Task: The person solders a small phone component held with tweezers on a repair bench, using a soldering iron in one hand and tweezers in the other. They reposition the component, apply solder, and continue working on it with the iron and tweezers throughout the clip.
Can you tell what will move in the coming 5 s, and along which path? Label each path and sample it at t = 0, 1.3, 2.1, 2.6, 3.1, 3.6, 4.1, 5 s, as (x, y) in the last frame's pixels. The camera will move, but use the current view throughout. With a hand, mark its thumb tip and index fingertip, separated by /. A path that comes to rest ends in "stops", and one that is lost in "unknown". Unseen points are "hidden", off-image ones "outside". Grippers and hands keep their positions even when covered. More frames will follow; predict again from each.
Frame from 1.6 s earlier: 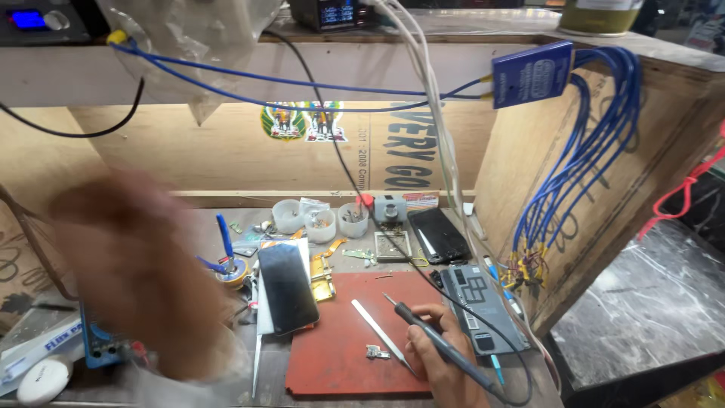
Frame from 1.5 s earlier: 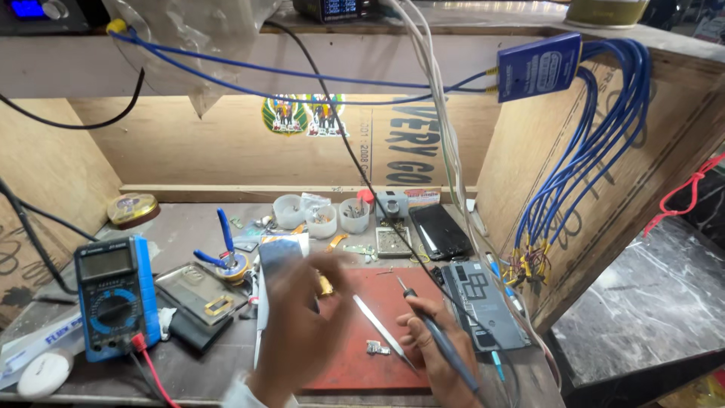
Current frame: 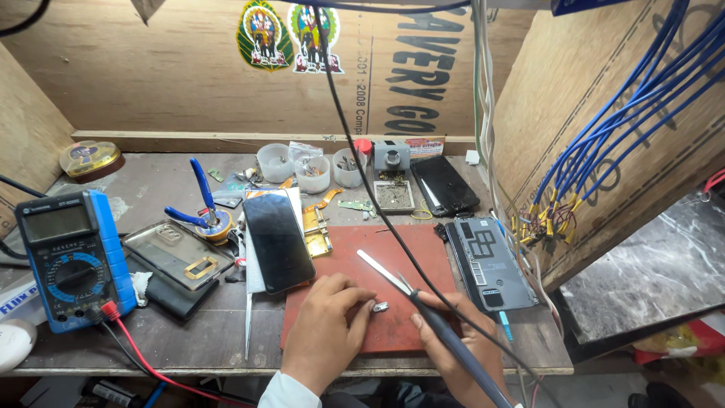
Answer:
left hand: (371, 304)/(371, 298) (370, 312)/(369, 298) (370, 312)/(367, 303) (370, 314)/(368, 304) (368, 316)/(365, 307) stops
right hand: (418, 319)/(422, 297) (411, 333)/(421, 323) (411, 339)/(417, 326) (410, 335)/(420, 324) (409, 322)/(419, 315) (412, 332)/(418, 319) stops

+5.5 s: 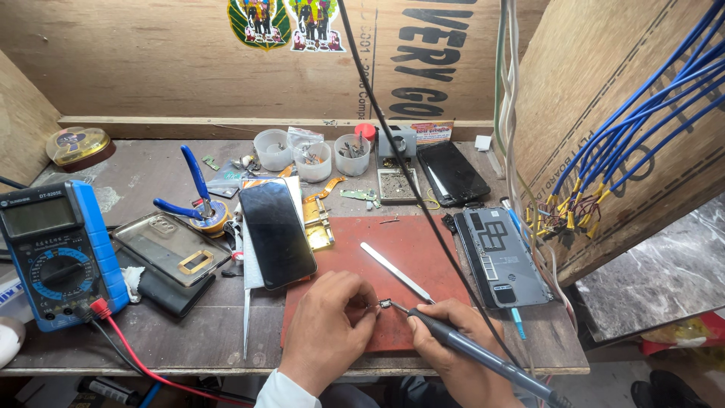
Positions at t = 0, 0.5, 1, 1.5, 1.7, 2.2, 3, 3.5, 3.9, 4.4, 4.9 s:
grey soldering iron: (472, 349) (473, 350) (474, 351) (473, 350) (473, 351) (471, 351) (449, 317) (458, 325) (467, 334) (462, 339) (452, 341)
right hand: (415, 324)/(420, 314) (415, 326)/(419, 315) (415, 326)/(419, 315) (416, 326)/(420, 316) (415, 326)/(419, 315) (414, 326)/(419, 315) (420, 309)/(429, 288) (423, 303)/(434, 283) (414, 318)/(417, 301) (413, 325)/(412, 303) (409, 326)/(408, 308)

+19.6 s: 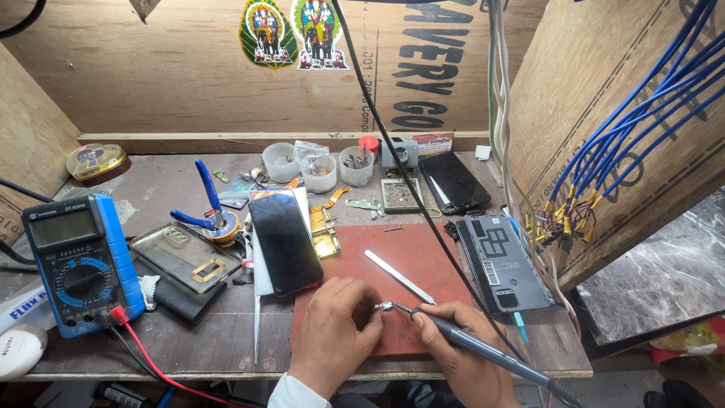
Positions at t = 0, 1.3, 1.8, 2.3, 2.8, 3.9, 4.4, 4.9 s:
grey soldering iron: (478, 346) (475, 348) (476, 351) (473, 348) (468, 345) (470, 341) (478, 342) (463, 349)
left hand: (378, 313)/(372, 305) (381, 315)/(370, 314) (382, 313)/(370, 315) (381, 313)/(369, 314) (381, 312)/(367, 314) (391, 316)/(375, 305) (384, 320)/(377, 307) (376, 321)/(375, 288)
right hand: (420, 321)/(424, 311) (417, 319)/(421, 311) (415, 321)/(421, 315) (418, 321)/(422, 316) (418, 321)/(422, 309) (426, 316)/(432, 306) (432, 311)/(438, 298) (412, 328)/(418, 311)

